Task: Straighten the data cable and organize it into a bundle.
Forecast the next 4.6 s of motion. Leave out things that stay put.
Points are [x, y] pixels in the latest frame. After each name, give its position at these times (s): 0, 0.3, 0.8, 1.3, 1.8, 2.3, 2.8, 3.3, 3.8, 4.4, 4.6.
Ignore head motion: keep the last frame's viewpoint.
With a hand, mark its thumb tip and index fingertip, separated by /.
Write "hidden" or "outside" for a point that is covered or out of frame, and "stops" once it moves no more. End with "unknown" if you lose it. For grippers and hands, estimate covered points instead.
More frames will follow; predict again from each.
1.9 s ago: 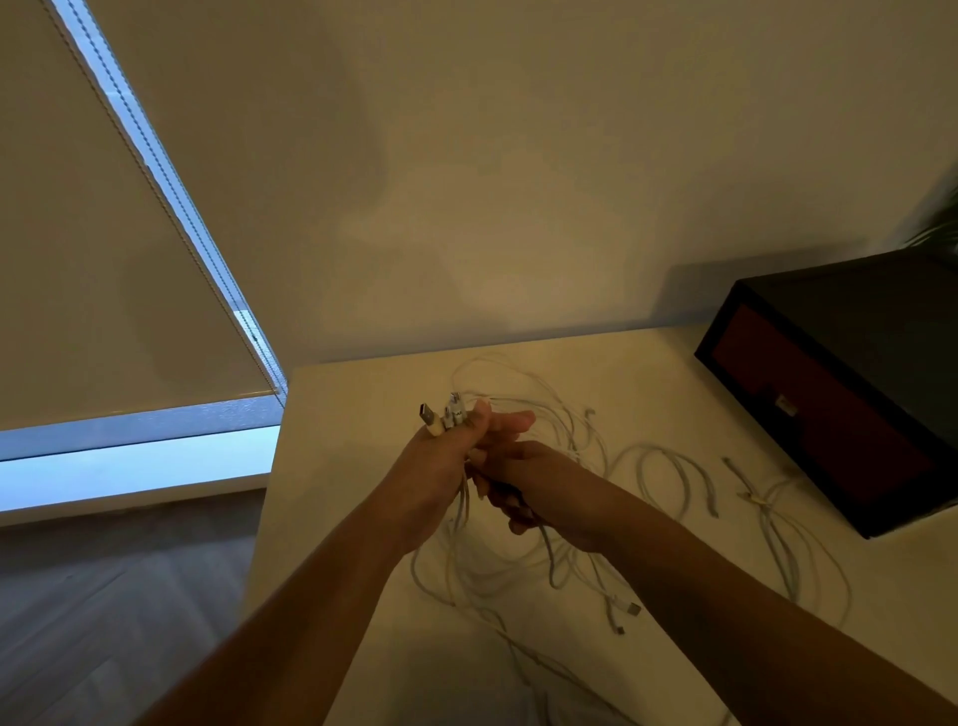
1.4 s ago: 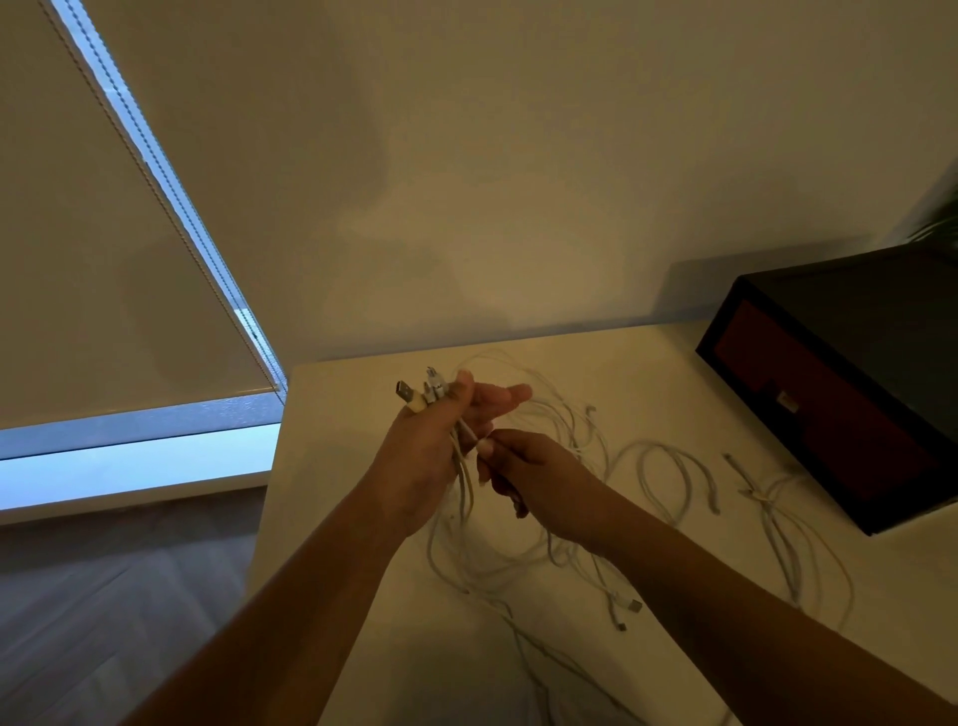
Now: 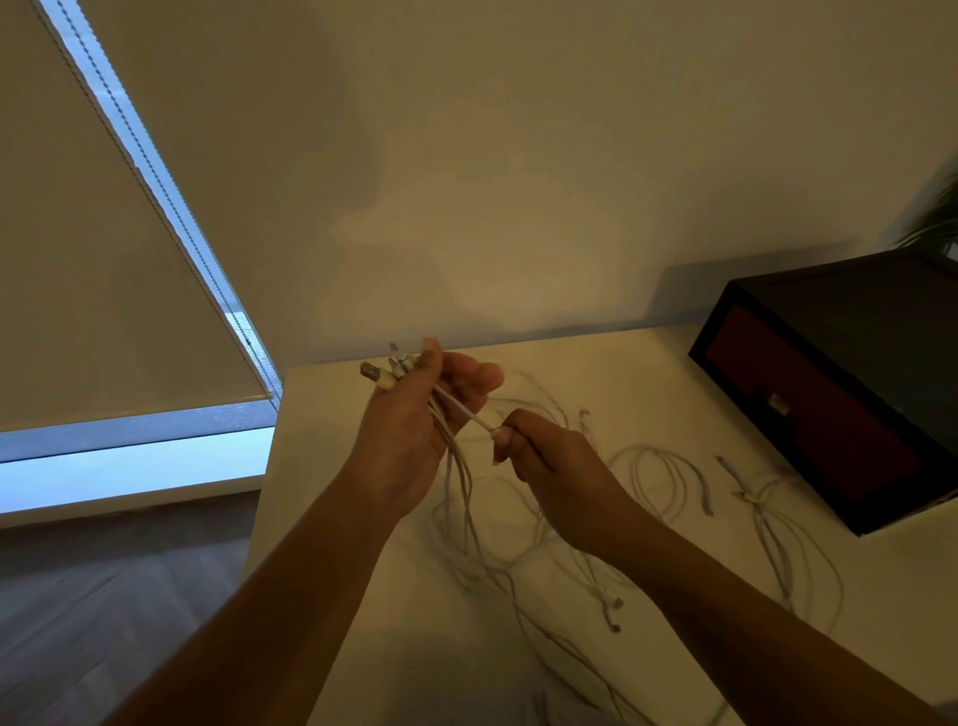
bunch of white data cables: [463, 482] [441, 482] [406, 496] [461, 486] [445, 478] [446, 479] [404, 495] [429, 505] [387, 492] [362, 493] [352, 508]
left hand: [432, 336]/[471, 365] [391, 321]/[409, 363] [341, 327]/[356, 368] [425, 328]/[446, 373] [398, 323]/[417, 369] [400, 322]/[427, 361] [406, 337]/[427, 380] [496, 406]/[513, 444] [399, 322]/[414, 350] [317, 298]/[351, 314] [318, 307]/[345, 305]
right hand: [498, 428]/[501, 460] [505, 461]/[515, 487] [579, 466]/[587, 482] [466, 449]/[468, 461] [501, 444]/[518, 484] [495, 451]/[502, 488] [531, 453]/[544, 492] [528, 414]/[532, 456] [562, 425]/[568, 461] [613, 436]/[601, 461] [657, 363]/[640, 395]

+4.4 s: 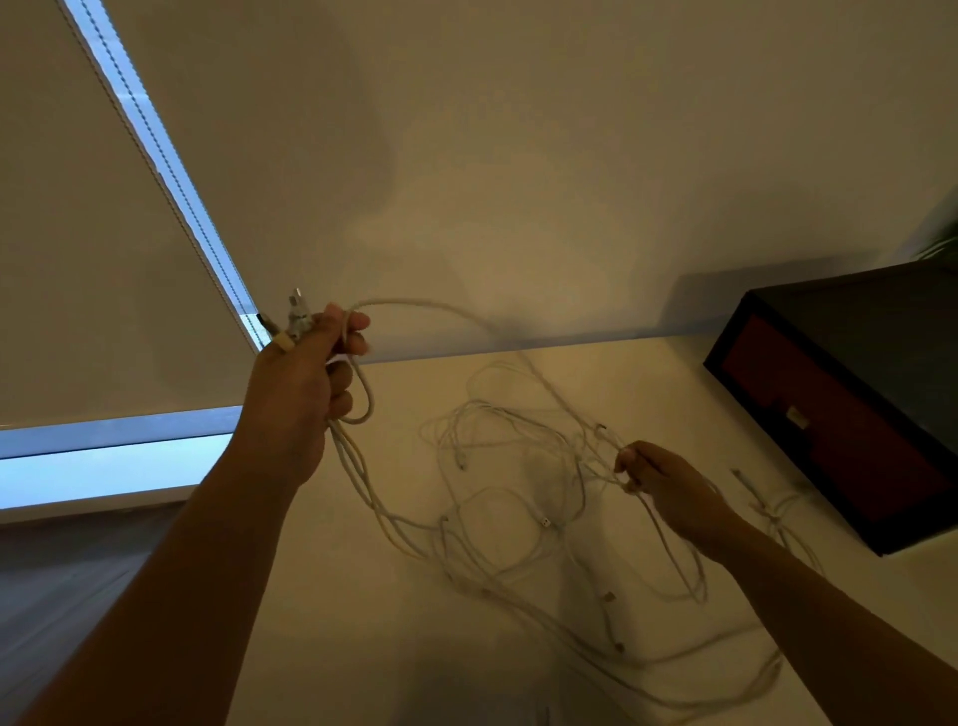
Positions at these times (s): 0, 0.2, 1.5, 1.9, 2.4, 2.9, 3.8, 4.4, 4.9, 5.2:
bunch of white data cables: [374, 501] [364, 516] [386, 507] [372, 484] [341, 509] [398, 517] [404, 505] [379, 484] [381, 481] [371, 500]
left hand: [334, 306]/[367, 322] [334, 315]/[361, 312] [388, 302]/[415, 339] [286, 261]/[313, 289] [280, 271]/[323, 290] [364, 272]/[406, 317] [369, 295]/[402, 336] [226, 244]/[244, 314] [161, 233]/[182, 300] [293, 263]/[294, 321]
right hand: [627, 448]/[614, 473] [675, 375]/[656, 407] [593, 393]/[608, 419] [587, 386]/[610, 414] [629, 373]/[646, 422] [520, 434]/[515, 401] [464, 450]/[489, 499] [545, 469]/[562, 501] [595, 513]/[615, 541] [600, 522]/[626, 552]

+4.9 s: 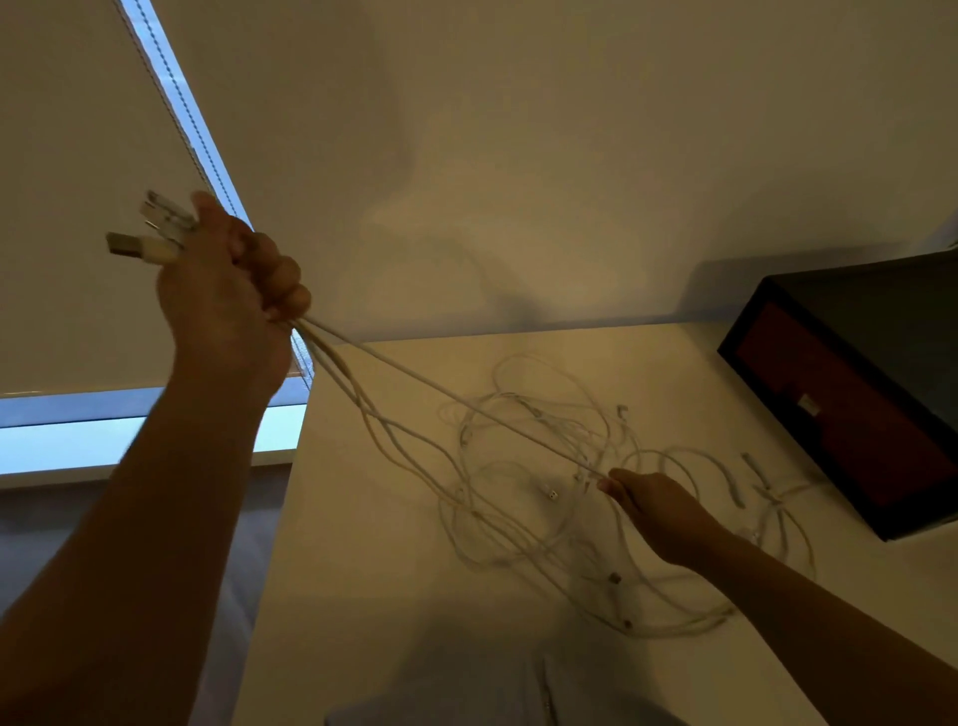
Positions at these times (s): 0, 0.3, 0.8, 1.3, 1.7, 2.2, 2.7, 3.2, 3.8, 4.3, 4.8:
bunch of white data cables: [401, 437] [391, 455] [479, 532] [397, 471] [387, 504] [445, 525] [405, 481] [395, 487] [393, 484] [393, 483] [401, 491]
left hand: [209, 196]/[228, 257] [326, 228]/[327, 281] [542, 421]/[552, 459] [384, 287]/[400, 320] [379, 301]/[396, 301] [510, 413]/[536, 427] [411, 331]/[432, 347] [383, 318]/[401, 332] [357, 320]/[385, 329] [356, 320]/[384, 327] [385, 330]/[411, 339]
right hand: [601, 482]/[621, 510] [607, 490]/[631, 520] [560, 429]/[575, 465] [626, 413]/[644, 451] [623, 435]/[650, 465] [558, 407]/[578, 444] [582, 473]/[605, 489] [584, 505]/[595, 499] [591, 499]/[608, 511] [608, 508]/[594, 501] [579, 517]/[555, 486]

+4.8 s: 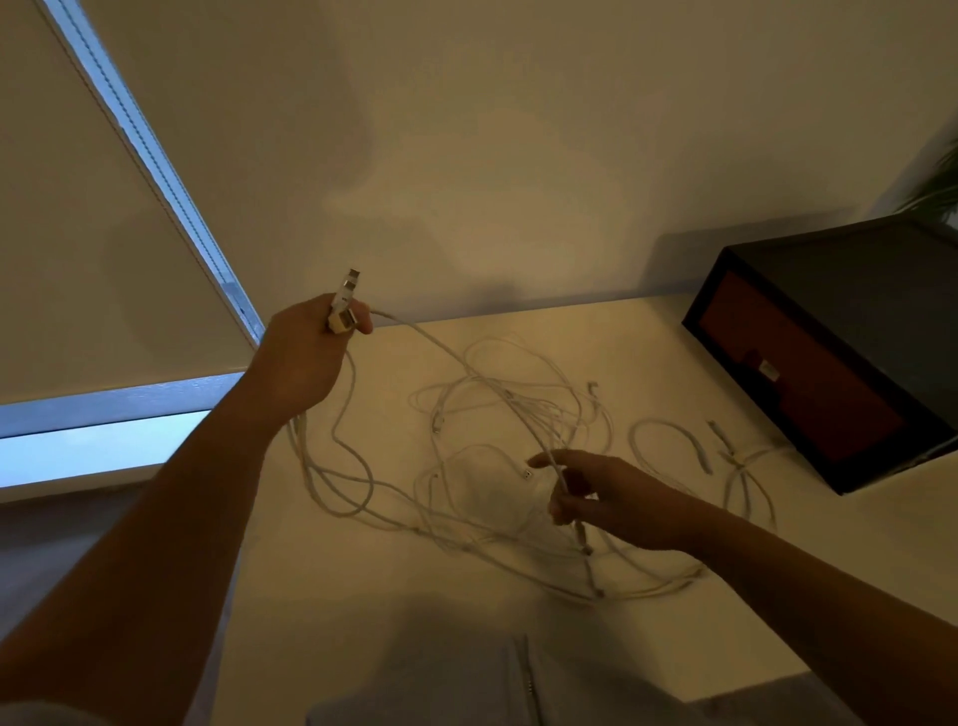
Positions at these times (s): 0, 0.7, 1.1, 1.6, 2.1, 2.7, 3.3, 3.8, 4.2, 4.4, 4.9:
bunch of white data cables: [368, 482] [367, 475] [369, 477] [363, 440] [422, 425] [455, 431] [466, 416] [477, 419] [474, 413] [475, 402] [471, 438]
left hand: [341, 317]/[368, 325] [324, 310]/[359, 311] [342, 266]/[360, 312] [357, 219]/[342, 301] [350, 216]/[324, 288] [323, 217]/[342, 281] [221, 173]/[249, 243] [208, 182]/[238, 245] [185, 159]/[206, 227] [184, 156]/[200, 227] [389, 299]/[397, 326]
right hand: [551, 495]/[526, 466] [548, 507]/[545, 507] [624, 511]/[606, 438] [331, 479]/[336, 412] [391, 438]/[415, 459] [434, 442]/[448, 473] [467, 430]/[495, 458] [519, 455]/[521, 461] [549, 459]/[550, 468] [558, 445]/[572, 470] [532, 435]/[565, 466]

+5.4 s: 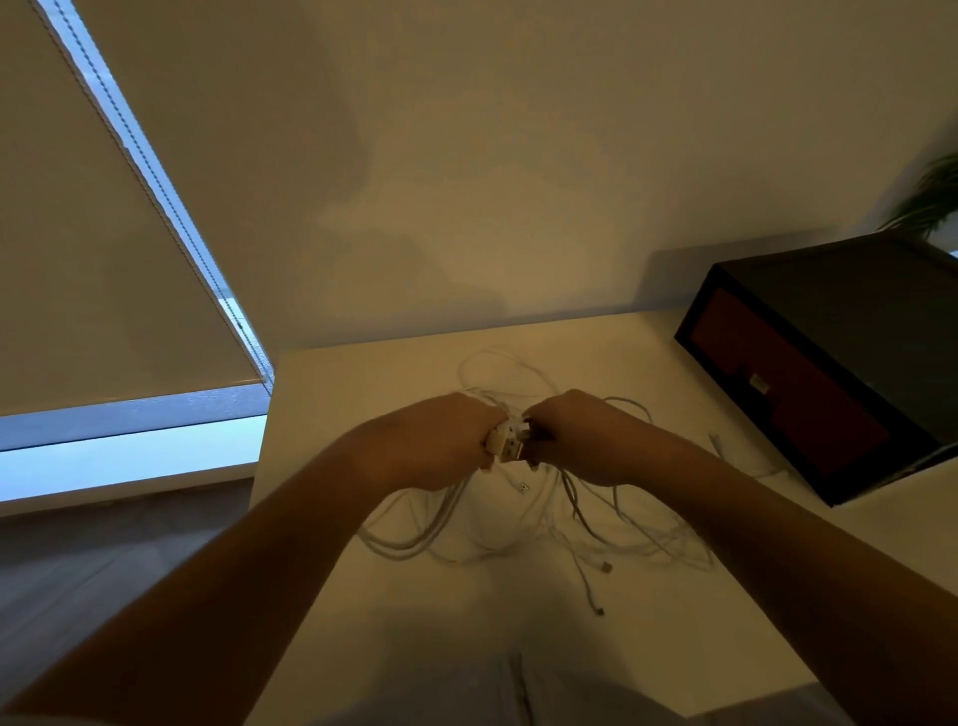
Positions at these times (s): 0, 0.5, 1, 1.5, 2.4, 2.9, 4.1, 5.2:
bunch of white data cables: [486, 472] [485, 339] [455, 315] [468, 368] [648, 407] [645, 385] [609, 408] [641, 412]
left hand: [487, 441]/[498, 457] [410, 350]/[443, 352] [278, 294]/[323, 286] [304, 367]/[320, 375] [671, 388]/[644, 399] [684, 342]/[668, 365] [660, 325]/[644, 346] [676, 322]/[657, 343]
right hand: [514, 448]/[536, 459] [578, 392]/[603, 413] [646, 394]/[651, 402] [674, 418]/[675, 438] [684, 433]/[676, 441] [684, 400]/[680, 412] [691, 404]/[687, 409] [690, 375]/[686, 390]

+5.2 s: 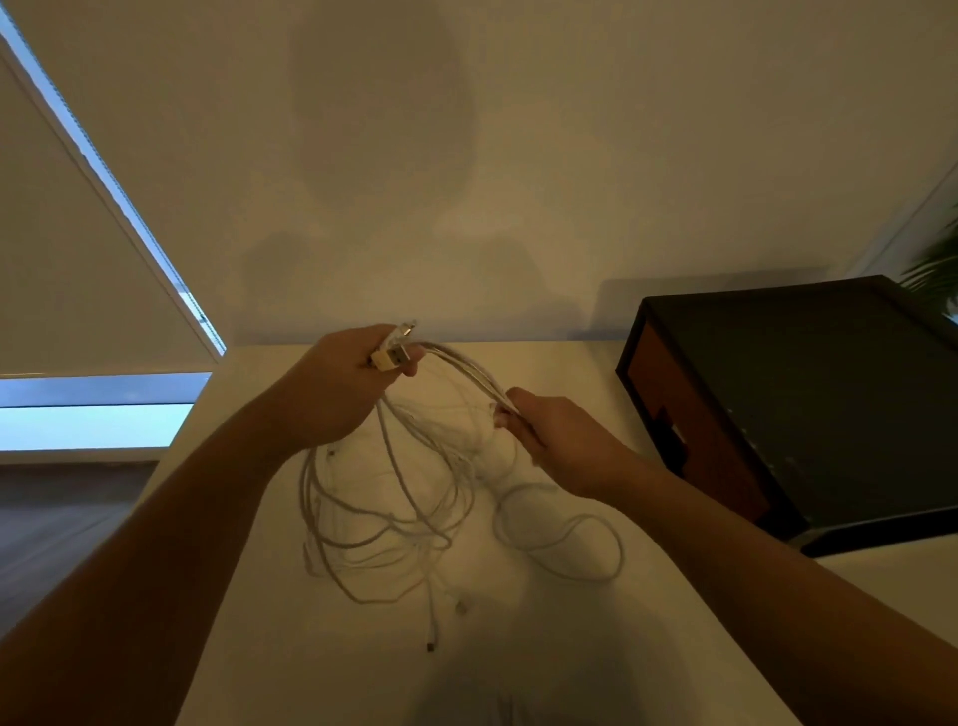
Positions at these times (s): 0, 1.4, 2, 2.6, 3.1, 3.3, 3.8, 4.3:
bunch of white data cables: [412, 442] [428, 452] [436, 443] [438, 439] [445, 440] [438, 437] [434, 431] [443, 437]
left hand: [421, 354]/[416, 373] [466, 373]/[404, 388] [471, 362]/[407, 378] [461, 348]/[414, 373] [476, 336]/[432, 362] [458, 329]/[416, 360] [451, 325]/[444, 369] [456, 344]/[477, 370]
right hand: [503, 410]/[503, 425] [524, 405]/[509, 416] [532, 404]/[520, 420] [563, 429]/[568, 458] [491, 447]/[499, 436] [499, 431]/[507, 444] [532, 410]/[538, 426] [541, 409]/[548, 425]

